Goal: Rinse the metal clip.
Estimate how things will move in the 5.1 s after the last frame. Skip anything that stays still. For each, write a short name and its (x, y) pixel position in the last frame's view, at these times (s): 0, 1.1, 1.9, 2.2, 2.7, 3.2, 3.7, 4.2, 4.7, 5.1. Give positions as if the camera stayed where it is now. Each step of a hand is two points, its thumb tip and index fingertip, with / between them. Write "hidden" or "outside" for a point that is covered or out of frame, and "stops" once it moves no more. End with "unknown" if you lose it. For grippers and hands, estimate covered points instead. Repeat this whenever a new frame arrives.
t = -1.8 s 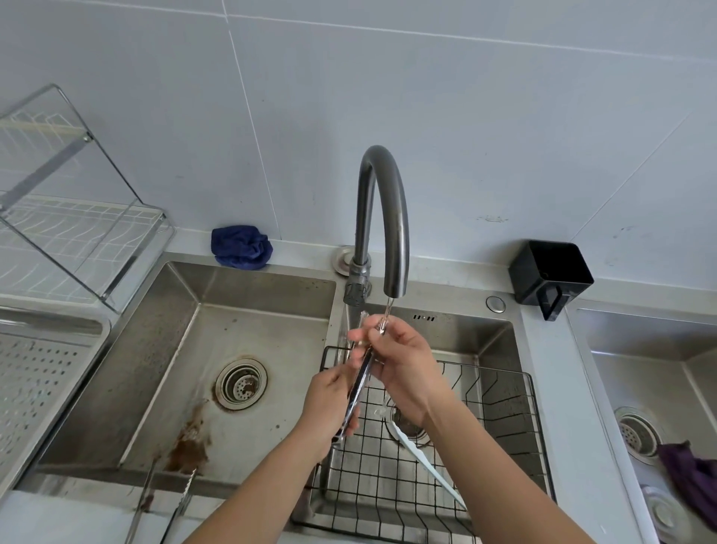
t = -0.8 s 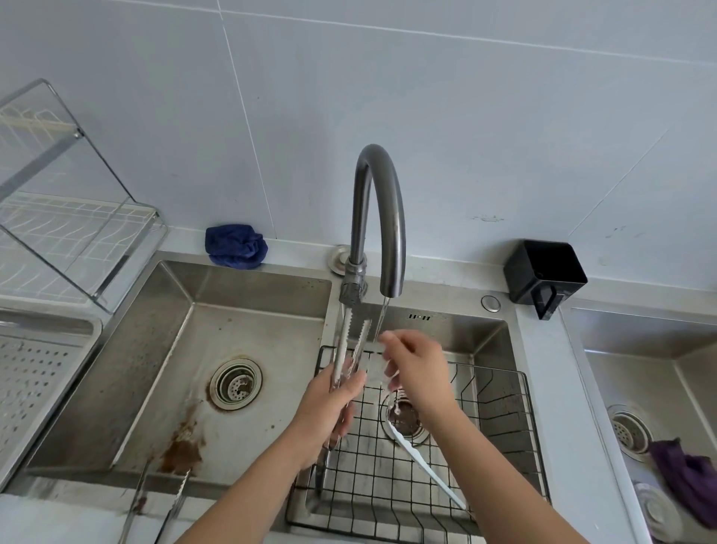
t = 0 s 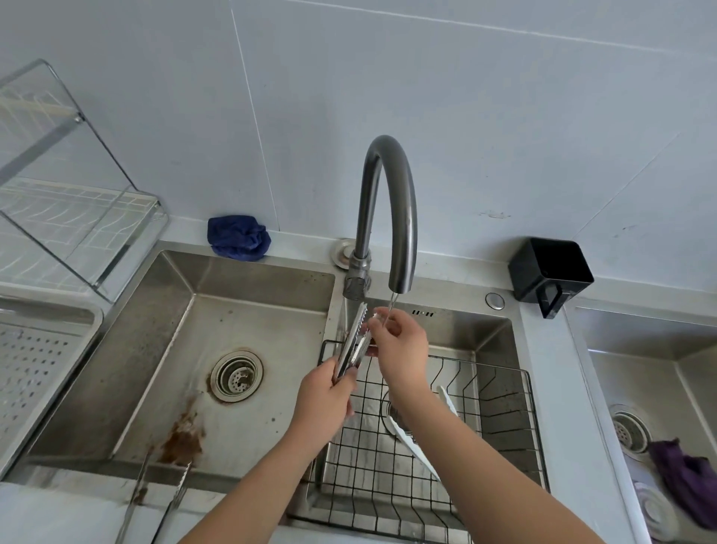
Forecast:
metal tongs: (347, 359) (352, 384) (369, 367) (363, 371) (379, 361) (374, 348) (379, 335) (378, 307) (337, 317) (350, 321)
left hand: (351, 369)/(357, 372) (358, 352)/(365, 363) (377, 319)/(387, 339) (362, 320)/(375, 340) (384, 323)/(396, 332) (382, 326)/(386, 353) (385, 312)/(394, 317) (386, 309)/(401, 309) (331, 272)/(327, 281) (335, 277)/(341, 278)
right hand: (374, 323)/(369, 319) (360, 328)/(355, 339) (387, 309)/(380, 333) (372, 304)/(369, 320) (401, 287)/(395, 303) (398, 291)/(397, 312) (380, 334)/(372, 304) (389, 309)/(380, 317) (336, 284)/(331, 321) (347, 292)/(341, 329)

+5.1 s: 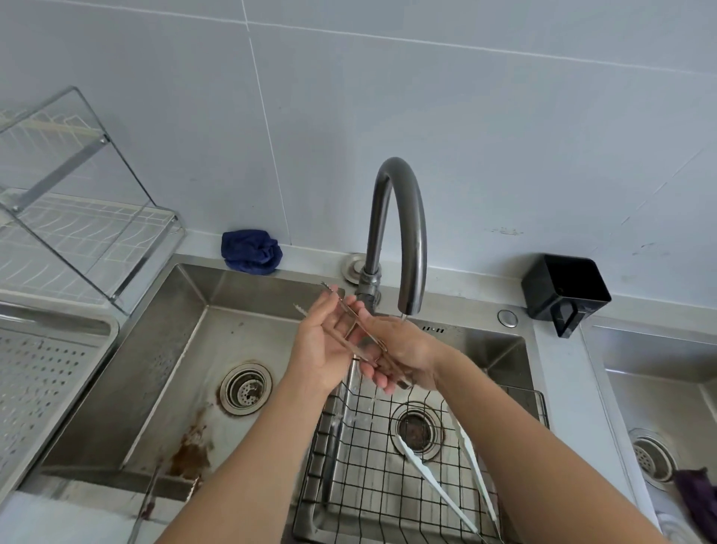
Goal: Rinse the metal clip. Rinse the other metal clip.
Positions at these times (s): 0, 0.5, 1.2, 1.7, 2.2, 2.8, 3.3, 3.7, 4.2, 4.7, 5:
metal tongs: (358, 340) (395, 346) (349, 324) (403, 391) (450, 437) (454, 453) (463, 470) stops
metal tongs: (159, 507) (159, 507) (159, 507) (159, 507) (159, 507) (159, 507) (159, 507) (159, 507) (155, 507) (158, 500) (217, 447)
left hand: (344, 294)/(350, 295) (394, 303)/(385, 305) (339, 338)/(303, 318) (358, 446)/(351, 400) (347, 454)/(347, 418) (347, 454)/(344, 421) (351, 452)/(347, 410) (240, 495)/(232, 451) outside/(128, 539) outside/(137, 525) (231, 502)/(209, 472)
right hand: (356, 310)/(350, 346) (398, 323)/(395, 356) (351, 300)/(350, 332) (409, 365)/(399, 392) (450, 446)/(460, 444) (420, 498)/(432, 481) (395, 480)/(409, 452) (388, 487)/(401, 457) (392, 482)/(406, 456) stops

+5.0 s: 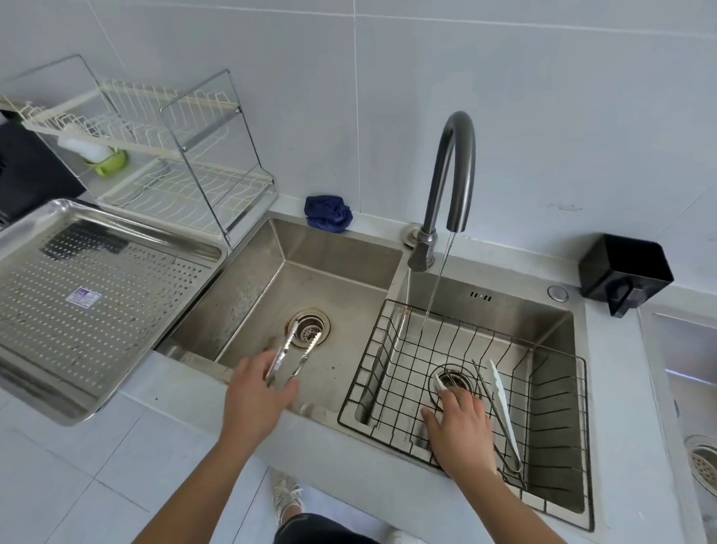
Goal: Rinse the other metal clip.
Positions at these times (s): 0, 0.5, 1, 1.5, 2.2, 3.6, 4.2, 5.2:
metal tongs: (282, 365) (383, 360) (407, 366) (399, 359) (399, 356) (403, 338) (402, 333) (405, 345)
left hand: (296, 379)/(282, 357) (396, 352)/(395, 330) (417, 335)/(429, 344) (410, 319)/(427, 324) (413, 309)/(426, 317) (411, 322)/(399, 335) (411, 319)/(417, 321) (412, 298)/(420, 322)
right hand: (426, 405)/(440, 388) (437, 352)/(430, 350) (446, 291)/(434, 301) (423, 308)/(415, 313) (423, 304)/(418, 305) (439, 285)/(431, 301) (427, 290)/(415, 287) (425, 277)/(421, 282)

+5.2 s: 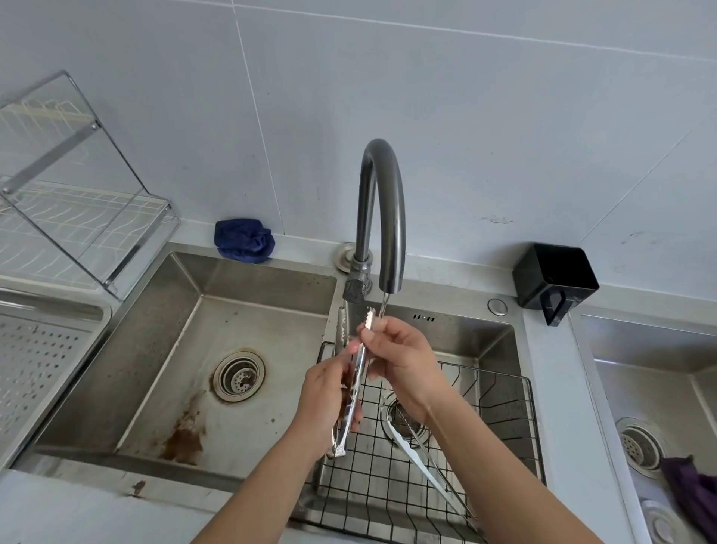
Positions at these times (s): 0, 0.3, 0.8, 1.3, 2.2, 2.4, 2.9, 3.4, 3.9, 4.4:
metal tongs: (351, 384) (363, 381) (359, 391) (345, 389) (348, 369) (340, 367) (347, 361) (353, 382) (376, 343) (366, 345)
left hand: (351, 350)/(363, 375) (366, 348)/(379, 367) (357, 361)/(377, 378) (365, 410)/(374, 375) (347, 377)/(349, 370) (344, 367)/(344, 378) (353, 368)/(353, 380) (358, 342)/(369, 374) (375, 308)/(387, 317) (343, 286)/(375, 288)
right hand: (363, 331)/(358, 337) (380, 330)/(369, 335) (373, 320)/(362, 333) (364, 321)/(361, 338) (382, 328)/(367, 339) (364, 330)/(352, 331) (375, 313)/(364, 328) (349, 315)/(351, 324) (370, 307)/(360, 308) (345, 317)/(338, 298)

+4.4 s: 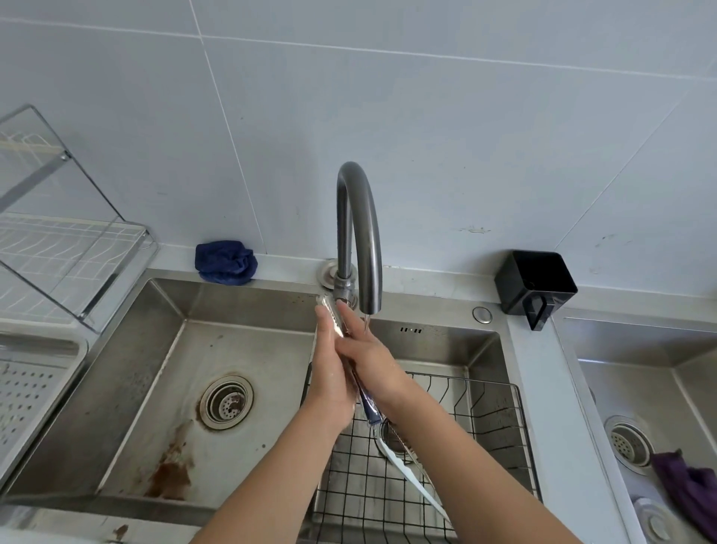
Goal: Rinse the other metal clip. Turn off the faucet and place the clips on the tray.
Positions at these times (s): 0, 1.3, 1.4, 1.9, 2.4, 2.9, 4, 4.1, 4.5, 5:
metal tongs: (352, 365) (334, 331) (339, 335) (368, 362) (357, 374) (394, 452) (406, 468) stops
faucet handle: (343, 296) (343, 296) (343, 296) (343, 296) (343, 296) (343, 296) (343, 296) (336, 310) (338, 307) (340, 301)
left hand: (326, 307)/(359, 305) (300, 336)/(340, 341) (347, 387)/(354, 380) (335, 434)/(343, 406) (332, 436)/(341, 401) (335, 437)/(342, 410) (329, 423)/(314, 379) stops
right hand: (328, 338)/(321, 319) (345, 316)/(311, 335) (351, 324)/(320, 337) (358, 361)/(345, 352) (343, 412)/(341, 385) (378, 474)/(403, 472) (360, 321)/(365, 335) (340, 303)/(356, 320) (338, 288)/(353, 305) (374, 330)/(387, 349)

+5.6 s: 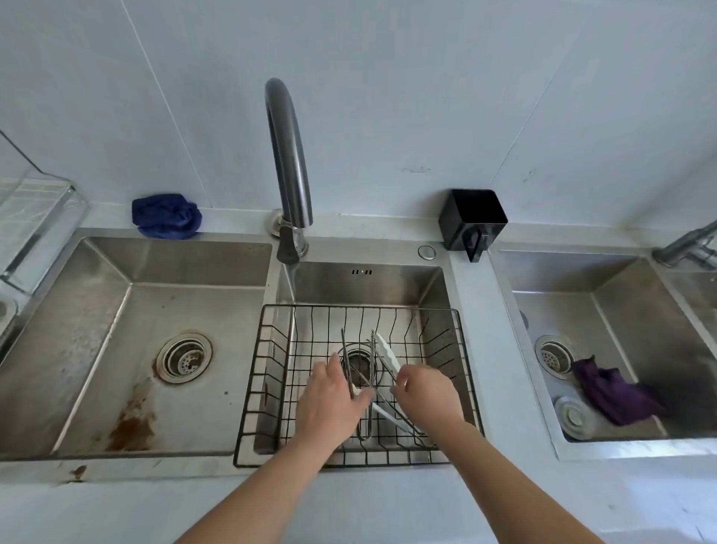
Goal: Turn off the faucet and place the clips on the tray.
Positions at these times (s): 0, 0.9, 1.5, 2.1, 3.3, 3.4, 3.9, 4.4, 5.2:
metal tongs: (397, 388) (401, 387) (360, 380) outside outside outside outside outside outside
metal tongs: (357, 387) (334, 370) (279, 362) outside outside outside outside outside outside
left hand: (372, 386)/(335, 349) (351, 397)/(327, 343) (287, 377)/(253, 322) (3, 426)/outside outside outside outside outside outside
right hand: (397, 383)/(399, 385) (387, 393)/(395, 384) (358, 372)/(371, 349) (95, 395)/(137, 356) outside outside outside outside outside/(24, 368)

